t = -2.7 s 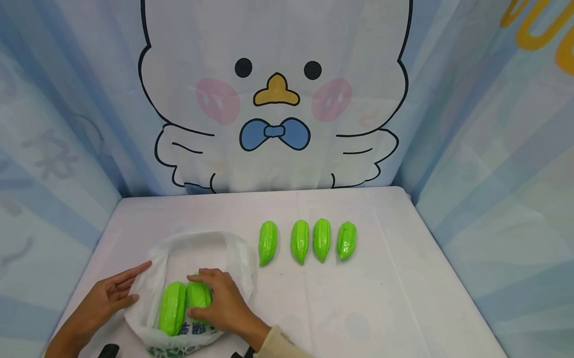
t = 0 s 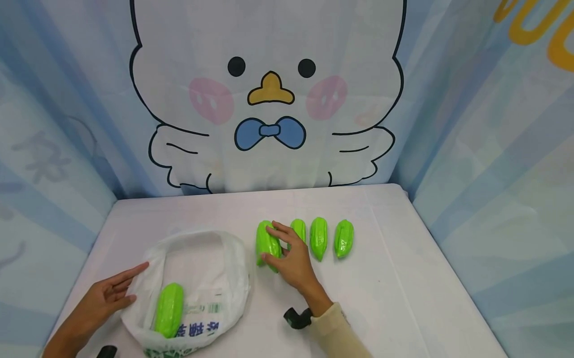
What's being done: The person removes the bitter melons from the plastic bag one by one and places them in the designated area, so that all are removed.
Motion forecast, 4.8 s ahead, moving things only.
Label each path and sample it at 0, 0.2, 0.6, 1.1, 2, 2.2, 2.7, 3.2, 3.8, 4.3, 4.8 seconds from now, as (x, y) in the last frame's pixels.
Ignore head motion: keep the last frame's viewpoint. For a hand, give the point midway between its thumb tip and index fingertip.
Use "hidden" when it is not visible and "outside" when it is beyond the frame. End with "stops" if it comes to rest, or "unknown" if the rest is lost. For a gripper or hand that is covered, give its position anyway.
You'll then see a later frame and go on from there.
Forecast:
green bitter melon: (269, 245) (278, 242) (290, 238) (305, 233) (332, 230) (339, 228) (354, 229) (362, 232) (367, 233) stops
right hand: (265, 240) (274, 237) (286, 233) (302, 228) (329, 223) (336, 222) (351, 221) (360, 222) unknown

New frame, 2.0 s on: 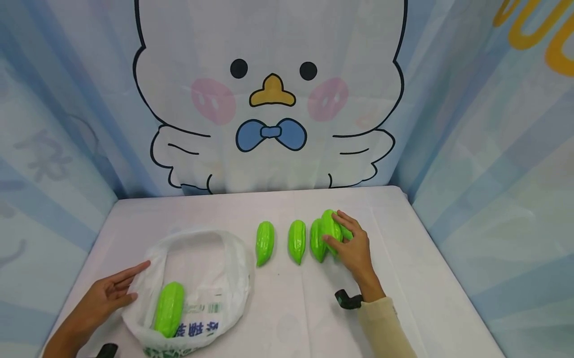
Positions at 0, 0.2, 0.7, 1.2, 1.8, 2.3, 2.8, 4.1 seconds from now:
green bitter melon: (332, 231) (339, 230) (354, 230) (362, 233) (367, 235) stops
right hand: (329, 224) (336, 223) (351, 222) (360, 224) unknown

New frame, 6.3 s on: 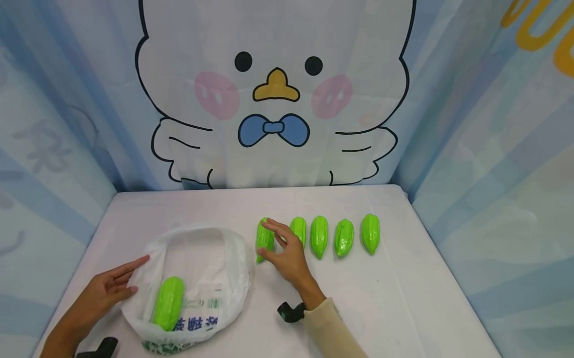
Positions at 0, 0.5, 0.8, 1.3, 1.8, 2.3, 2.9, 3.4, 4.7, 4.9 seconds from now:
green bitter melon: (169, 304) (169, 304) (169, 304) (169, 304) (169, 304) (169, 304) (169, 304) (169, 303) (178, 299) (181, 295)
right hand: (261, 235) (249, 239) (241, 242) (227, 247) (212, 256) (195, 266) (174, 279) (163, 289) (171, 283) (174, 280)

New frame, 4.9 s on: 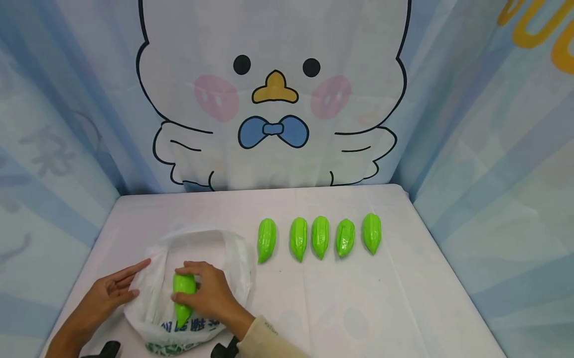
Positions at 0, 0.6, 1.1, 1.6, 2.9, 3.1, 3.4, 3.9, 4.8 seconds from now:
green bitter melon: (184, 296) (198, 284) (212, 274) (224, 267) (246, 256) (252, 253) (260, 250) (270, 244) (296, 239)
right hand: (176, 281) (191, 269) (208, 258) (220, 253) (243, 243) (249, 240) (257, 236) (267, 231) (292, 226)

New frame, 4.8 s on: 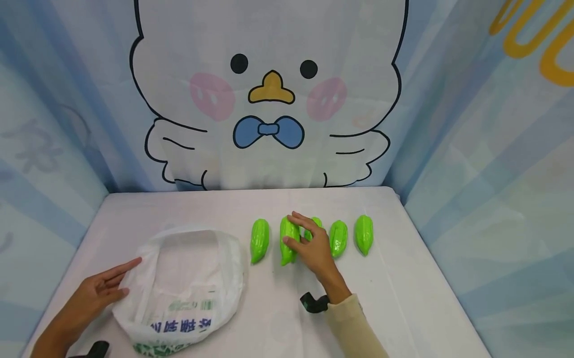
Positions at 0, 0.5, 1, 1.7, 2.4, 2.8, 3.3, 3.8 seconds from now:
green bitter melon: (290, 240) (299, 237) (309, 231) (336, 226) (363, 226) (376, 224) (387, 224) (392, 227)
right hand: (287, 227) (299, 222) (309, 218) (337, 212) (363, 213) (376, 211) (387, 212) (393, 216)

